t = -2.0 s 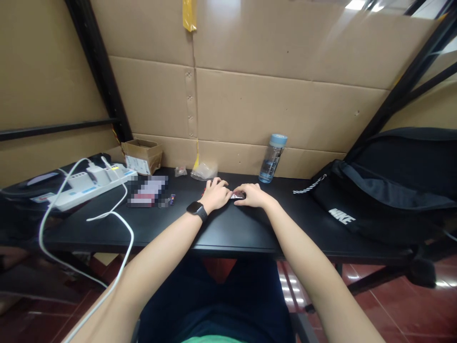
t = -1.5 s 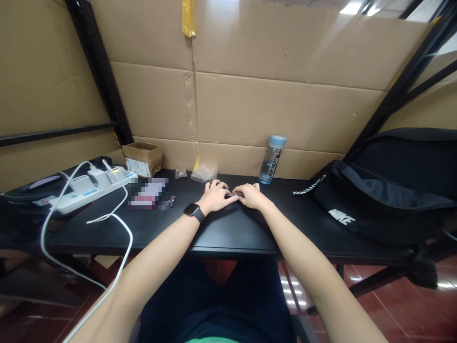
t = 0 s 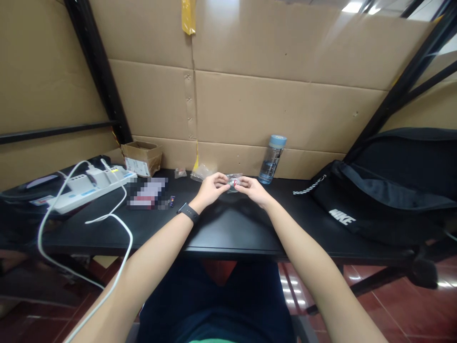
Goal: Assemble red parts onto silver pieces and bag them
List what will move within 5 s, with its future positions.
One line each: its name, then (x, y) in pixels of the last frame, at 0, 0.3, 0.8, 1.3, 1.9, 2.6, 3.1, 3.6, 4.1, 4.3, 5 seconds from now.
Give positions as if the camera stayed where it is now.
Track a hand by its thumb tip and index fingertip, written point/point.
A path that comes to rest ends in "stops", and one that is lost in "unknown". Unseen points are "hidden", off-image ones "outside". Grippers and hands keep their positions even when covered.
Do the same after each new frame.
small clear plastic parts bag: (233, 182) (231, 183) (206, 170) (193, 173) (179, 177) stops
bunch of small red parts: (233, 184) (231, 186) (212, 193) (212, 193) (212, 193) (212, 193) (212, 193) (212, 193) (212, 193) (212, 193) hidden
small red part: hidden hidden hidden hidden hidden hidden (209, 194) (215, 181) (222, 178) (226, 182) (233, 184)
round silver disc: hidden hidden hidden hidden (253, 193) (253, 193) (252, 192) (252, 192) (243, 186) (236, 184) (236, 184)
left hand: (232, 186)/(227, 181) (230, 186)/(226, 181) (201, 172)/(202, 169) (182, 167)/(181, 165) (204, 174)/(207, 169) (212, 190)/(212, 188) (211, 195)/(210, 192) (212, 181)/(212, 182) (220, 178)/(222, 179) (227, 183)/(225, 183) (233, 185)/(233, 185)
right hand: (235, 187)/(233, 183) (235, 187)/(234, 184) (237, 187)/(236, 183) (239, 188)/(237, 184) (252, 191)/(251, 183) (254, 197)/(253, 189) (253, 198)/(250, 188) (254, 198)/(251, 189) (243, 193)/(240, 180) (238, 193)/(235, 178) (237, 193)/(235, 179)

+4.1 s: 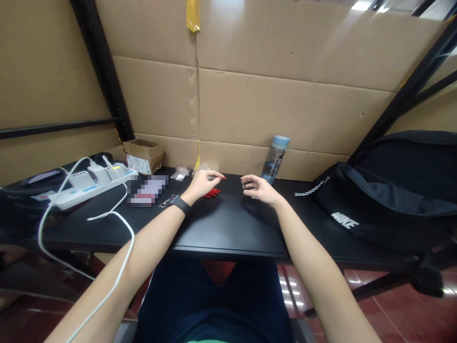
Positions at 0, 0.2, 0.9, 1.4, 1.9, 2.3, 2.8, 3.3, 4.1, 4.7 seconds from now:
small red part: (224, 178) (227, 182) (235, 184) (235, 184) (235, 184) (233, 182) (233, 183) (234, 182) (234, 184) (237, 185)
left hand: (222, 178)/(224, 179) (228, 183)/(227, 183) (235, 185)/(235, 185) (235, 184)/(234, 185) (235, 184)/(234, 185) (232, 181)/(231, 182) (233, 181)/(232, 184) (231, 179)/(234, 178) (235, 183)/(235, 183) (236, 186)/(236, 186)

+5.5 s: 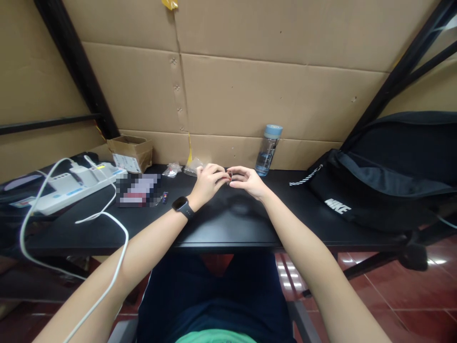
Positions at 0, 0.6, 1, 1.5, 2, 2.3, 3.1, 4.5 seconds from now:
left hand: (229, 179)/(229, 179) (227, 178)/(228, 179) (227, 177)/(227, 178) (227, 177)/(225, 178) (226, 177)/(227, 179) (225, 177)/(226, 178) (225, 178)/(226, 180) (233, 188)/(231, 177)
right hand: (232, 187)/(229, 171) (230, 185)/(230, 170) (231, 182)/(232, 178) (230, 183)/(231, 176) (231, 183)/(230, 176) (230, 183)/(230, 176) (228, 183)/(229, 177) (233, 183)/(231, 183)

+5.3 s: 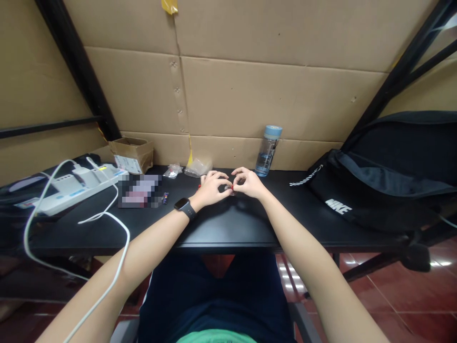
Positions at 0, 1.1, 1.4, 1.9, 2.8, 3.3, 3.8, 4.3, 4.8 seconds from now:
small red part: hidden hidden hidden (197, 191) (214, 175) (227, 174) (229, 177) stops
round silver disc: hidden hidden hidden (248, 186) (242, 173) (230, 177) stops
left hand: (232, 190)/(232, 188) (205, 179)/(211, 179) (205, 182)/(209, 182) (198, 193)/(195, 191) (211, 176)/(210, 178) (225, 176)/(227, 175) (228, 177)/(228, 178) (227, 178)/(228, 179) (226, 180)/(226, 181)
right hand: (233, 187)/(233, 187) (239, 185)/(240, 186) (242, 183)/(239, 182) (249, 191)/(244, 183) (242, 181)/(241, 166) (233, 186)/(231, 169) (232, 184)/(231, 169) stops

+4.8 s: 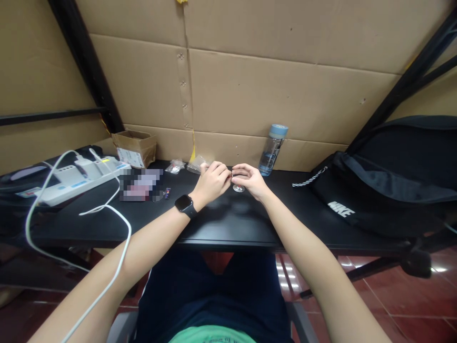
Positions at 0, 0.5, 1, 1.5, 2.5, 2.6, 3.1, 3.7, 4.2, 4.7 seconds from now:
small red part: (231, 175) (229, 175) (228, 176) (227, 175) (226, 174) (226, 175) (231, 180) (232, 187) (228, 189) (229, 192)
round silver disc: (232, 175) (230, 175) (229, 175) (227, 175) (230, 175) (229, 176) (226, 179) (231, 191) (228, 194) (228, 197)
left hand: (230, 177)/(230, 178) (228, 176)/(228, 178) (228, 175)/(228, 177) (225, 168)/(225, 171) (230, 185)/(232, 171) (230, 186)/(231, 171) (228, 187)/(232, 176) (232, 187)/(232, 190) (230, 189)/(229, 191) (227, 191)/(232, 193)
right hand: (233, 181)/(234, 170) (232, 177)/(232, 172) (228, 184)/(232, 170) (229, 183)/(231, 174) (233, 179)/(231, 177) (233, 178)/(231, 178) (237, 179)/(237, 180) (234, 185)/(234, 186) (237, 183)/(233, 180) (241, 185)/(237, 186)

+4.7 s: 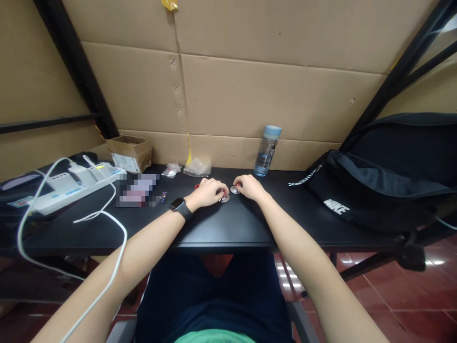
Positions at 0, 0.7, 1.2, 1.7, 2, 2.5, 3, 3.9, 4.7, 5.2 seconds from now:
small red part: (236, 186) (234, 183) (232, 183) (228, 189) (228, 188) (227, 188) (227, 190) (227, 189) (236, 178) (249, 172)
round silver disc: (234, 190) (230, 185) (228, 184) (224, 190) (223, 189) (221, 188) (222, 189) (222, 188) (231, 177) (245, 171)
small red part: (225, 194) (221, 192) (220, 183) (220, 189) (219, 189) (217, 189) (217, 191) (217, 190) (226, 178) (240, 171)
round silver disc: (224, 199) (223, 196) (224, 184) (223, 190) (222, 189) (221, 188) (221, 189) (221, 188) (231, 177) (244, 171)
empty clear zip bag: hidden hidden hidden hidden hidden hidden hidden (197, 169) (211, 161) (223, 201)
left hand: (223, 193)/(228, 195) (222, 190)/(223, 193) (221, 183)/(220, 184) (221, 189)/(221, 189) (221, 189)/(220, 190) (220, 189)/(219, 190) (204, 176)/(206, 168) (207, 174)/(206, 166) (214, 172)/(219, 153) (211, 208)/(226, 199)
right hand: (237, 187)/(234, 187) (234, 184)/(231, 183) (231, 184)/(231, 181) (225, 191)/(226, 187) (225, 191)/(222, 184) (221, 198)/(221, 185) (220, 196)/(220, 185) (220, 196)/(220, 185) (228, 184)/(231, 175) (241, 176)/(244, 168)

